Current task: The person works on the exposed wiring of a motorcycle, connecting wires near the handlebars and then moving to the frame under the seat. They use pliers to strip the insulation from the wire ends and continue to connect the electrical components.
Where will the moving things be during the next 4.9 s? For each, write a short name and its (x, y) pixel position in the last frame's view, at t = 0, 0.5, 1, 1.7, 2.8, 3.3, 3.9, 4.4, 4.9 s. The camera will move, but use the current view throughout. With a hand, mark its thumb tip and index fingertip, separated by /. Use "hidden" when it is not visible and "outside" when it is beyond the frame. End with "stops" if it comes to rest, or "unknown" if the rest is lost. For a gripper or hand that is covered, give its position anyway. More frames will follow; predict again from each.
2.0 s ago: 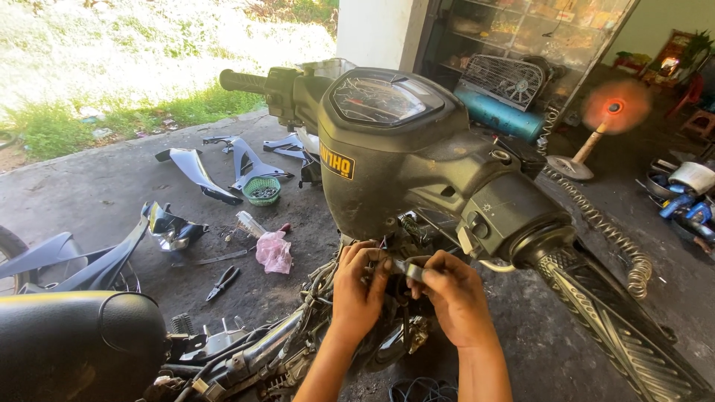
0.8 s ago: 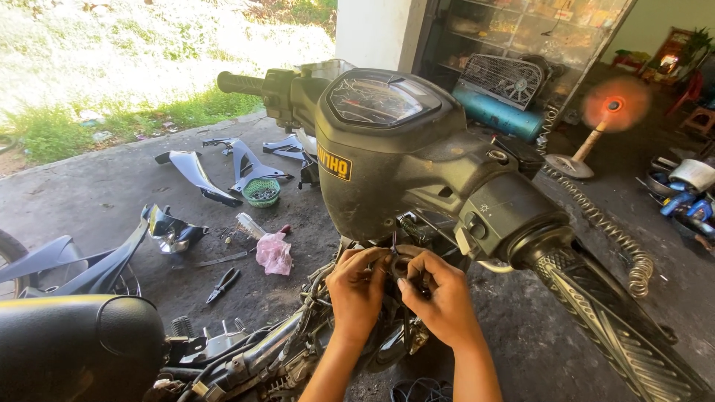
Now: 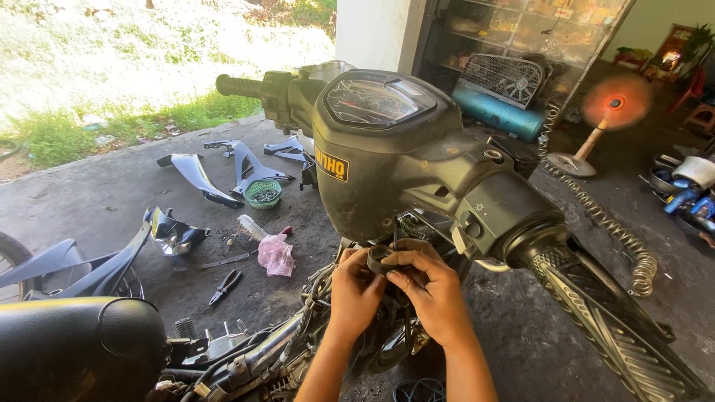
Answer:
black electrical tape roll: (378, 260) (409, 251) (405, 247) (430, 259) (416, 239) (408, 239) (401, 242) (396, 245) (417, 245)
left hand: (384, 274)/(385, 252) (378, 247)/(382, 248) (381, 237)/(382, 239) (396, 254)/(393, 247) (383, 250)/(392, 253) (376, 235)/(383, 243) (395, 253)/(394, 243) (400, 255)/(398, 244) (387, 241)/(394, 244)
right hand: (389, 276)/(385, 263) (388, 254)/(405, 231) (393, 253)/(395, 232) (407, 253)/(412, 259) (389, 246)/(399, 226) (405, 250)/(406, 228) (424, 242)/(425, 240) (412, 254)/(405, 239) (395, 240)/(400, 232)

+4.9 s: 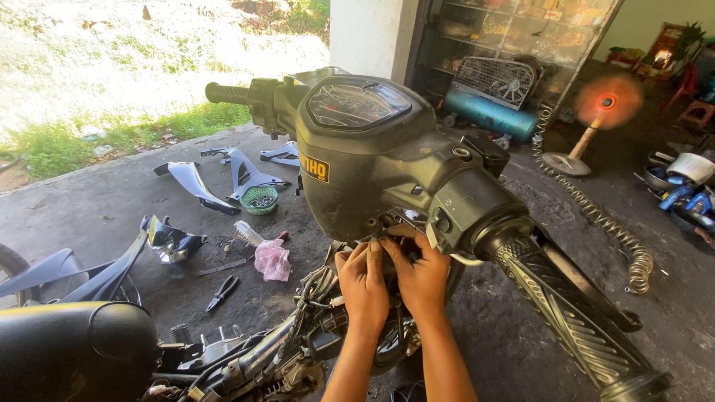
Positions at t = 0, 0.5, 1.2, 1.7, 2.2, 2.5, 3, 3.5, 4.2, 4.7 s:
black electrical tape roll: (407, 245) (395, 231) (403, 239) (410, 245) (389, 225) (399, 229) (408, 232) (423, 250) (447, 278) hidden
left hand: (377, 242)/(385, 244) (384, 235)/(384, 239) (392, 244)/(388, 239) (395, 255)/(392, 240) (392, 253)/(389, 242) (395, 249)/(393, 243) (397, 238)/(389, 224) (399, 239)/(398, 229) (395, 239)/(393, 228) (376, 264)/(382, 241)
right hand: (385, 240)/(390, 232) (399, 248)/(400, 223) (411, 240)/(421, 232) (391, 245)/(395, 228) (384, 234)/(394, 212) (391, 226)/(397, 215) (403, 243)/(412, 227) (411, 250)/(416, 235) (462, 255)/(446, 257) (398, 229)/(409, 219)

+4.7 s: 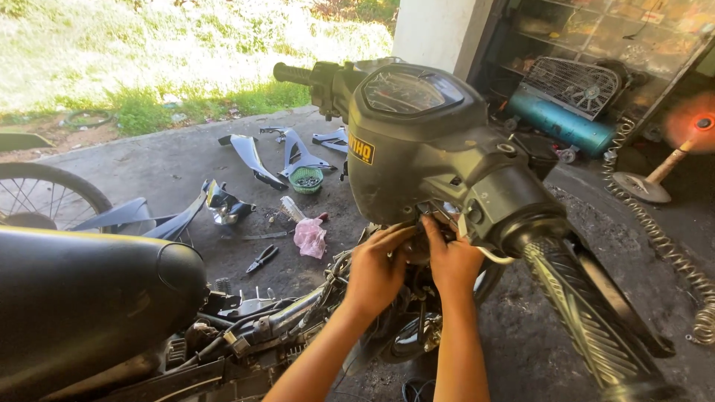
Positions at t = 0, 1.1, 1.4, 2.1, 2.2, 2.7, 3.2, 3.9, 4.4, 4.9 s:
long thin black wire: (422, 304) (409, 296) (409, 297) (408, 302) (404, 302) (364, 301) (366, 315) (350, 314) (319, 307) (306, 308)
left hand: (402, 246)/(410, 226) (373, 284)/(371, 269) (375, 283)/(373, 268) (366, 281)/(371, 266) (362, 282)/(366, 265) (354, 324)/(336, 310) (374, 346)/(365, 331) (367, 345)/(367, 338) (303, 320)/(309, 314) (300, 314)/(305, 306)
right hand: (427, 218)/(439, 211) (413, 231)/(420, 220) (405, 235)/(412, 227) (406, 237)/(420, 230) (407, 240)/(423, 224) (409, 253)/(416, 247) (362, 303)/(361, 288) (362, 298)/(367, 286) (337, 315)/(339, 296) (310, 315)/(309, 295)

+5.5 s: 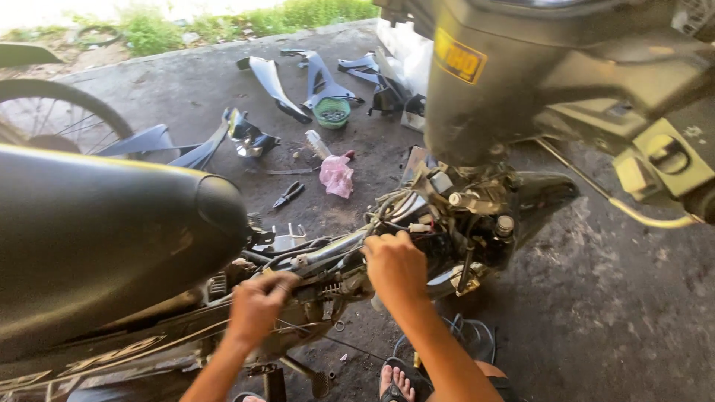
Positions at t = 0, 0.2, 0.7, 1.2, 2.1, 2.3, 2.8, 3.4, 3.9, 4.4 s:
long thin black wire: (330, 264) (325, 258) (305, 266) (291, 253) (263, 263) (261, 270) (263, 273) (330, 263) (331, 262) (341, 269)
left hand: (290, 280)/(296, 283) (286, 259)/(284, 249) (300, 275)/(300, 268) (256, 279)/(256, 285) (253, 268)/(251, 264) (251, 292)/(258, 302) (244, 278)/(237, 277) (242, 278)/(237, 272) (241, 284)/(241, 266) (253, 279)/(251, 278)
right hand: (364, 246)/(371, 248) (369, 252)/(369, 254) (309, 275)/(310, 266) (319, 256)/(328, 256) (272, 258)/(275, 258) (276, 254)/(276, 252) (280, 267)/(278, 249) (281, 290)/(258, 265) (267, 274)/(247, 259) (268, 275)/(264, 269)

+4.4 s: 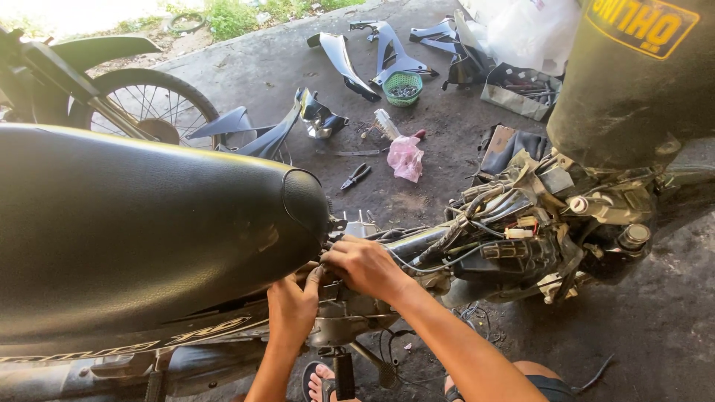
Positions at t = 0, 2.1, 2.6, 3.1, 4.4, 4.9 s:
black electrical tape roll: hidden hidden hidden outside hidden (405, 368)
large metal scissors: hidden (534, 377) (567, 382) outside (422, 333) (412, 312)
long thin black wire: (408, 265) hidden hidden hidden (502, 273) (434, 258)
right hand: (332, 267)/(327, 259) (533, 398)/(529, 382) (556, 396)/(562, 379) outside (417, 381)/(402, 348) (433, 325)/(387, 333)

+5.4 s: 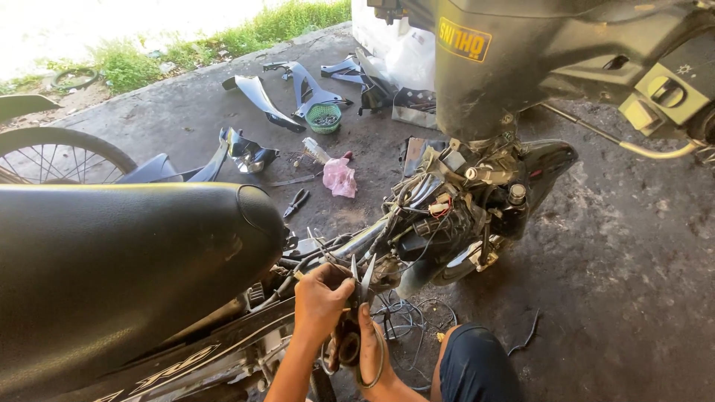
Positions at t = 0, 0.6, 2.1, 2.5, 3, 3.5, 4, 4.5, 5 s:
black electrical tape roll: (349, 348) (350, 349) (359, 357) hidden hidden hidden (393, 338) hidden hidden
large metal scissors: (362, 306) (362, 307) (358, 307) (357, 306) (357, 308) (403, 304) (406, 322) (371, 257) (353, 266)
long thin black wire: (355, 276) (357, 279) (349, 276) (351, 276) (352, 275) (341, 279) (360, 273) (340, 260) (325, 253)
left hand: (350, 279)/(348, 277) (350, 282)/(349, 280) (342, 277)/(340, 275) (344, 277)/(343, 274) (346, 277)/(345, 274) (327, 276)/(324, 271) (344, 281)/(346, 266) (329, 262)/(326, 250) (324, 258)/(323, 251)
right hand: (370, 303)/(337, 322) (362, 305)/(340, 322) (363, 311)/(338, 327) (356, 311)/(345, 332) (348, 323)/(346, 344) (383, 314)/(380, 323) (383, 342)/(389, 338) (360, 269)/(374, 266) (341, 283)/(365, 269)

